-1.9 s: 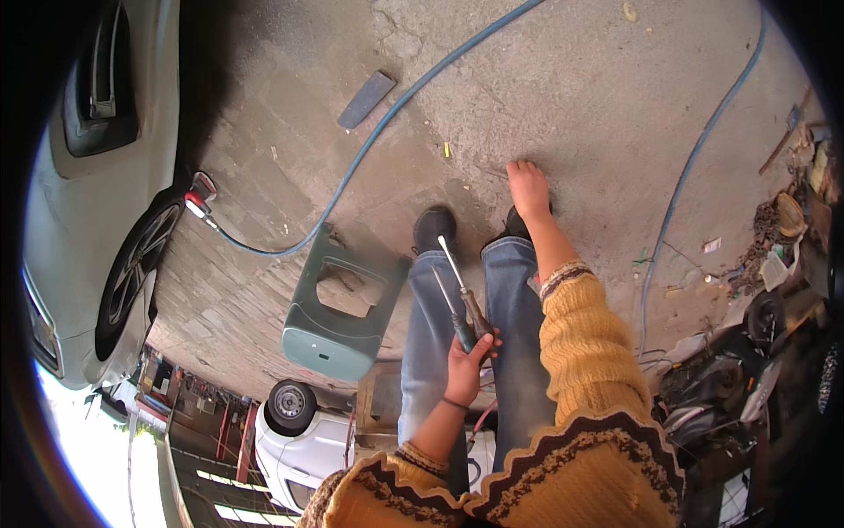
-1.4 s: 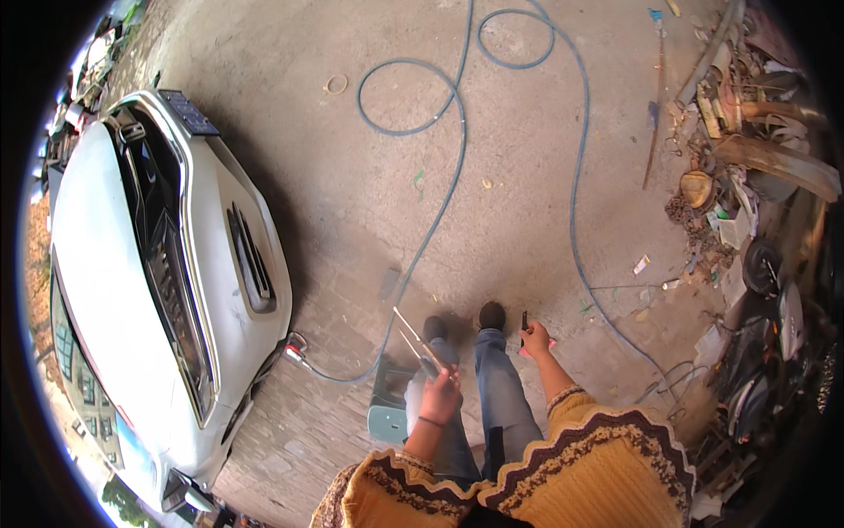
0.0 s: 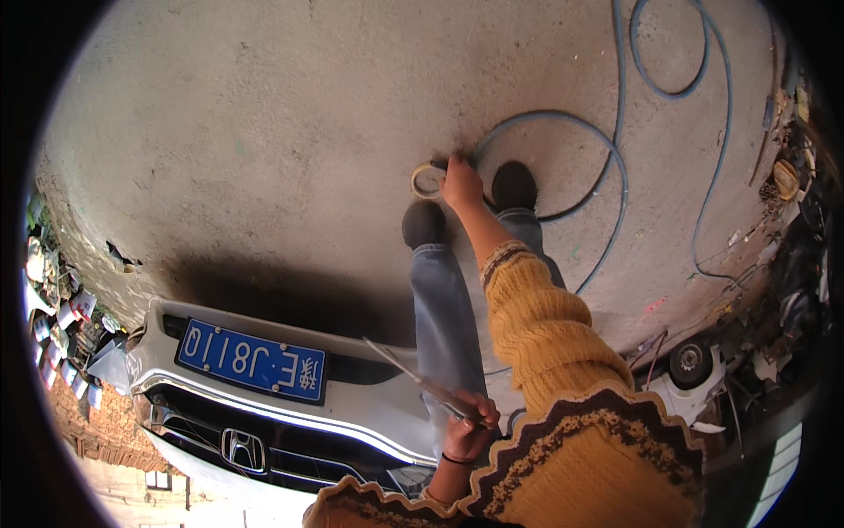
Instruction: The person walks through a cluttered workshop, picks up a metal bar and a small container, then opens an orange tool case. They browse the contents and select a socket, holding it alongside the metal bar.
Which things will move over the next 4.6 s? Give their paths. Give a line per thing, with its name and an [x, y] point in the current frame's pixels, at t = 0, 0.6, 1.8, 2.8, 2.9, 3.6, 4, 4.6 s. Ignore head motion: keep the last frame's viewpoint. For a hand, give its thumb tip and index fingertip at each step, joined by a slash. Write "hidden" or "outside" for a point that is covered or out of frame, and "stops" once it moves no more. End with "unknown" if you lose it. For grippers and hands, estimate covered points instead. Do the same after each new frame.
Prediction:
pair of screwdrivers: [433, 389] [425, 366] [696, 347] [690, 374] [689, 377] [688, 379] [660, 425] [605, 453]
small black strip: [439, 165] [626, 341] [624, 421] hidden hidden [628, 440] stops
thin masking tape roll: [429, 181] [618, 344] [631, 419] [612, 441] [612, 440] [626, 438] stops
left hand: [467, 424]/[471, 404] [446, 395]/[450, 380] [679, 365]/[677, 360] [679, 381]/[679, 379] [679, 384]/[679, 383] [681, 387]/[681, 385] [656, 435]/[656, 429] [647, 439]/[645, 437]
right hand: [444, 174]/[454, 161] [611, 333]/[619, 331] [618, 409]/[612, 409] [604, 438]/[603, 438] [604, 438]/[602, 436] [614, 439]/[610, 439] [649, 436]/[647, 432] [608, 451]/[606, 449]

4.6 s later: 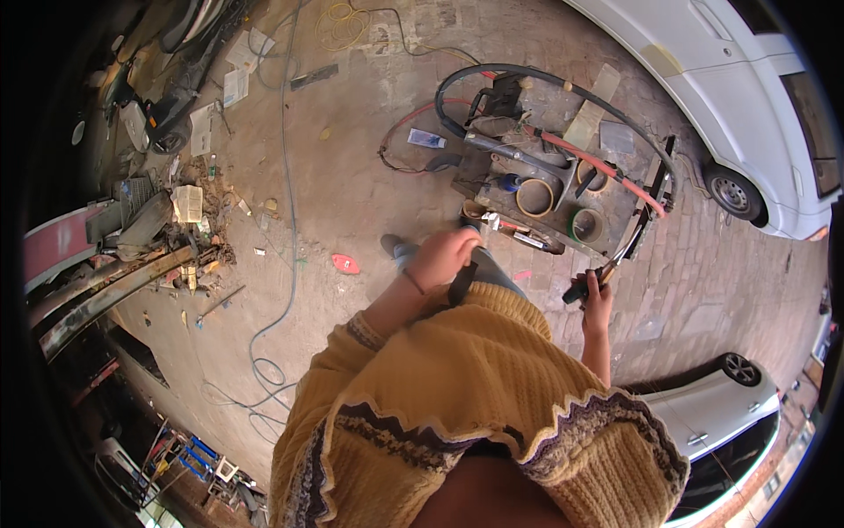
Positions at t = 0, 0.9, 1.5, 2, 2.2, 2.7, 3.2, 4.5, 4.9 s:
pair of screwdrivers: [596, 277] [636, 233] [324, 201] [228, 253] [219, 249] [252, 256] [252, 259] [254, 269] [256, 258]
yellow sanding sponge: [272, 205] [272, 205] [272, 205] [272, 205] [272, 205] [272, 205] [269, 201] [255, 234] [253, 202]
wide gray putty scraper: hidden [262, 219] [262, 219] [262, 219] [262, 219] [262, 219] [262, 219] [251, 233] [249, 199]
small white and yellow tube: [260, 251] [260, 251] [260, 251] [260, 251] [260, 251] [260, 251] [260, 251] [248, 229] [247, 195]
left hand: [475, 244]/[476, 240] [377, 251]/[383, 247] [295, 233]/[304, 228] [224, 247]/[231, 234] [214, 246]/[222, 235] [252, 248]/[258, 242] [253, 249]/[254, 245] [256, 258]/[257, 255] [257, 249]/[258, 246]
right hand: [591, 272]/[586, 272] [621, 227]/[625, 235] [321, 203]/[331, 200] [214, 203]/[217, 221] [215, 189]/[217, 212] [281, 200]/[287, 194] [282, 204]/[282, 195] [264, 236]/[267, 231] [261, 202]/[265, 195]

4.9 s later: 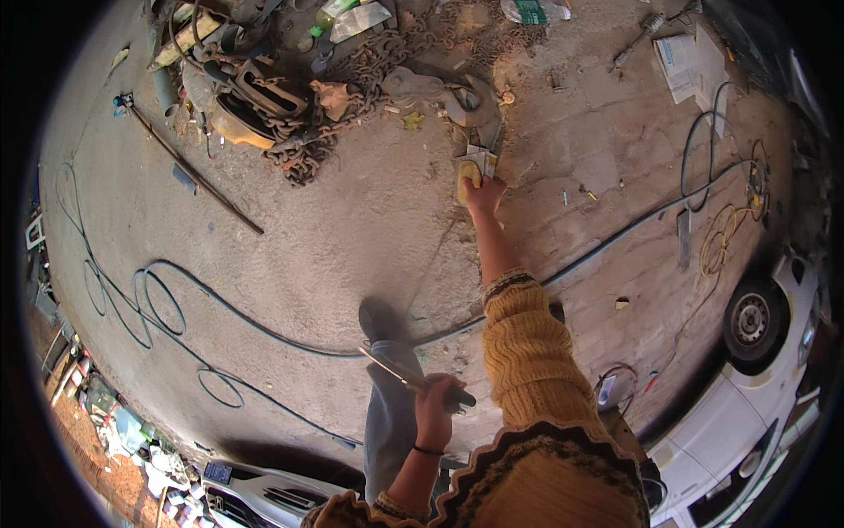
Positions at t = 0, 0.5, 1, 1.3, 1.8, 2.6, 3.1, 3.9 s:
pair of screwdrivers: [415, 381] [418, 385] [418, 381] [425, 400] [501, 473] [403, 520] [603, 519] outside
yellow sanding sponge: [468, 177] [451, 176] [459, 228] [526, 328] [694, 436] outside outside [625, 513]
wide gray putty scraper: [471, 164] [451, 163] [450, 227] [515, 327] [695, 434] outside outside [626, 512]
small white and yellow tube: [484, 161] [469, 160] [484, 216] hidden hidden hidden hidden [591, 521]
large beige tube: [485, 136] [477, 156] [494, 223] hidden hidden hidden hidden hidden
left hand: [442, 382]/[450, 383] [446, 384]/[451, 383] [441, 376]/[446, 373] [448, 396]/[451, 398] [530, 474]/[525, 471] [428, 499]/[430, 502] [604, 509]/[601, 510] [579, 521]/[577, 522]
right hand: [463, 179]/[477, 180] [446, 181]/[462, 177] [455, 222]/[458, 223] [523, 325]/[510, 317] [680, 422]/[674, 414] outside/[618, 527] [594, 527]/[592, 521] [624, 504]/[619, 501]

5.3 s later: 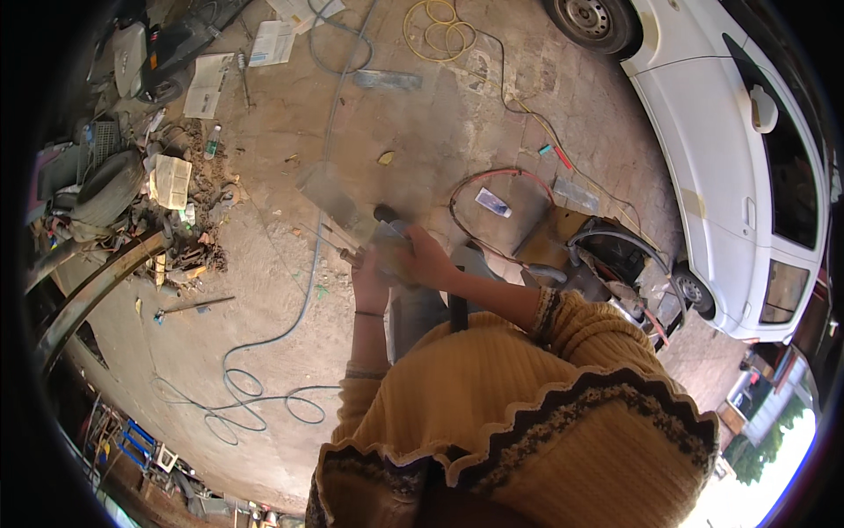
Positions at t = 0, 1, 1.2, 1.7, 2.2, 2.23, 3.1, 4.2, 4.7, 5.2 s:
pair of screwdrivers: [348, 253] [331, 179] [331, 166] [318, 174] [288, 218] [286, 223] [258, 267] [222, 366] [244, 394] [224, 400]
yellow sanding sponge: [393, 257] [367, 168] [356, 155] [339, 150] [301, 193] [298, 197] [245, 238] [204, 348] [231, 380] [211, 386]
long beige strip: [353, 222] [371, 226] [383, 236] [393, 205] [386, 177] [383, 181] [410, 226] [302, 288] [353, 332] [316, 342]
long shiny metal scraper blade: [386, 81] [386, 81] [386, 82] [337, 113] [270, 192] [266, 199] hidden [216, 367] [222, 383] [227, 397]
small silver scraper blade: [189, 214] [189, 214] [189, 214] [189, 214] [189, 214] [189, 214] [189, 217] [160, 217] [193, 310] [195, 333]
left hand: [367, 246]/[377, 241] [346, 172]/[356, 170] [342, 160]/[350, 159] [325, 159]/[330, 158] [289, 205]/[296, 196] [287, 210]/[294, 200] [248, 261]/[259, 247] [214, 364]/[216, 351] [239, 392]/[241, 379] [218, 397]/[221, 386]
right hand: [397, 250]/[406, 237] [401, 105]/[401, 90] [381, 93]/[387, 73] [346, 113]/[350, 109] [275, 194]/[285, 182] [271, 202]/[281, 188] [204, 202]/[204, 198] [172, 198]/[167, 194] [202, 293]/[201, 291] [201, 312]/[198, 314]

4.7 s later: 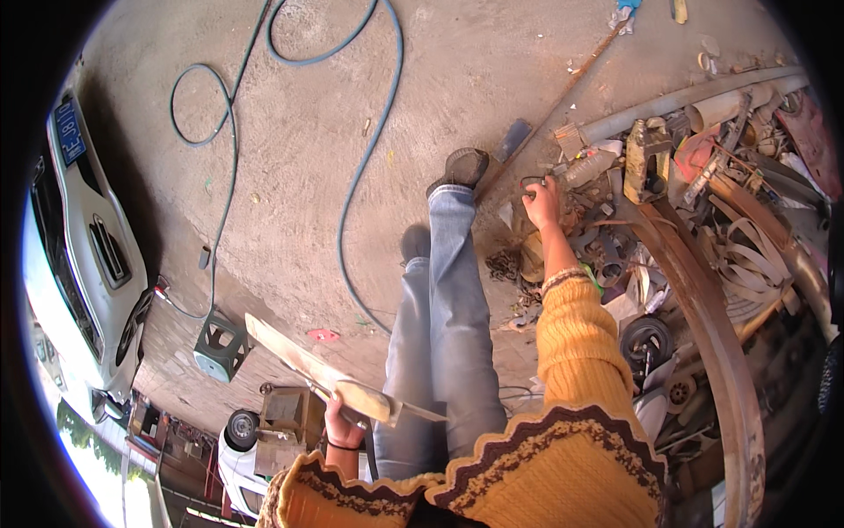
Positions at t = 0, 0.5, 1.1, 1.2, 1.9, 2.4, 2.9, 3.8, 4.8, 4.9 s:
pair of screwdrivers: [324, 395] [321, 341] hidden hidden hidden hidden hidden hidden hidden hidden
yellow sanding sponge: [365, 401] [382, 348] hidden hidden hidden hidden hidden hidden hidden hidden
long beige strip: [316, 368] [319, 304] hidden hidden hidden hidden hidden hidden hidden hidden
long shiny metal scraper blade: [364, 344] [313, 274] hidden hidden hidden hidden hidden hidden hidden hidden
small silver scraper blade: [534, 183] [512, 165] hidden hidden hidden hidden hidden hidden hidden hidden
small dark blue scraper: [514, 139] [511, 177] [738, 103] [749, 74] hidden hidden hidden hidden hidden hidden
left hand: [333, 395]/[348, 379] [337, 336]/[357, 320] unknown
right hand: [523, 200]/[528, 192] [513, 194]/[518, 181] [742, 112]/[740, 114] [757, 95]/[752, 96] unknown

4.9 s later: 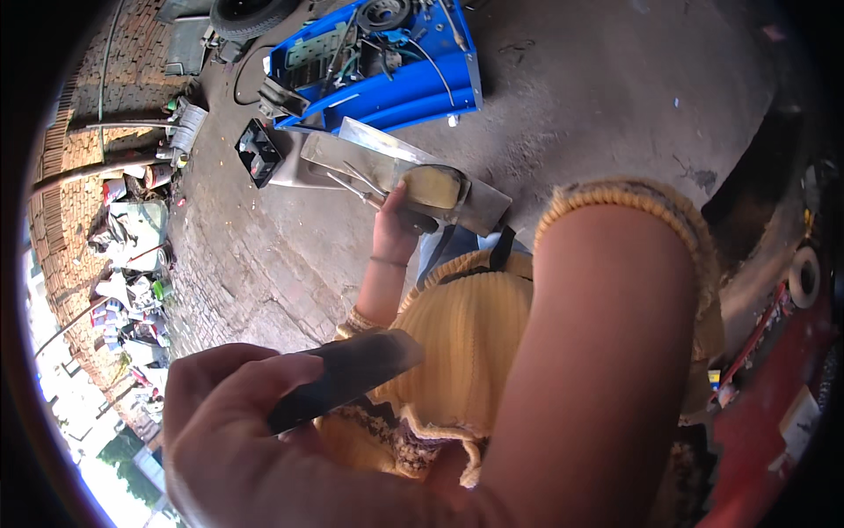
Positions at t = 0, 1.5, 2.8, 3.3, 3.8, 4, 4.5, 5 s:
pair of screwdrivers: [372, 195] [471, 41] outside [456, 22] [450, 55] [454, 56] stops
yellow sanding sponge: [433, 187] [487, 67] [500, 10] [518, 17] [535, 19] [536, 18] stops
long beige strip: [386, 174] [478, 33] outside outside outside outside stops
long shiny metal scraper blade: [389, 145] [493, 29] outside outside outside outside stops
small dark blue scraper: [343, 378] [540, 16] hidden hidden hidden hidden hidden hidden
left hand: [401, 184]/[418, 180] [483, 56]/[471, 65] outside [472, 14]/[473, 20] [456, 63]/[453, 69] [456, 65]/[455, 67] [456, 61]/[453, 63] [440, 60]/[435, 58]
right hand: [387, 367]/[387, 365] [550, 3]/[553, 1] outside [512, 5]/[514, 6] [531, 7]/[532, 7] [533, 6]/[533, 6] stops

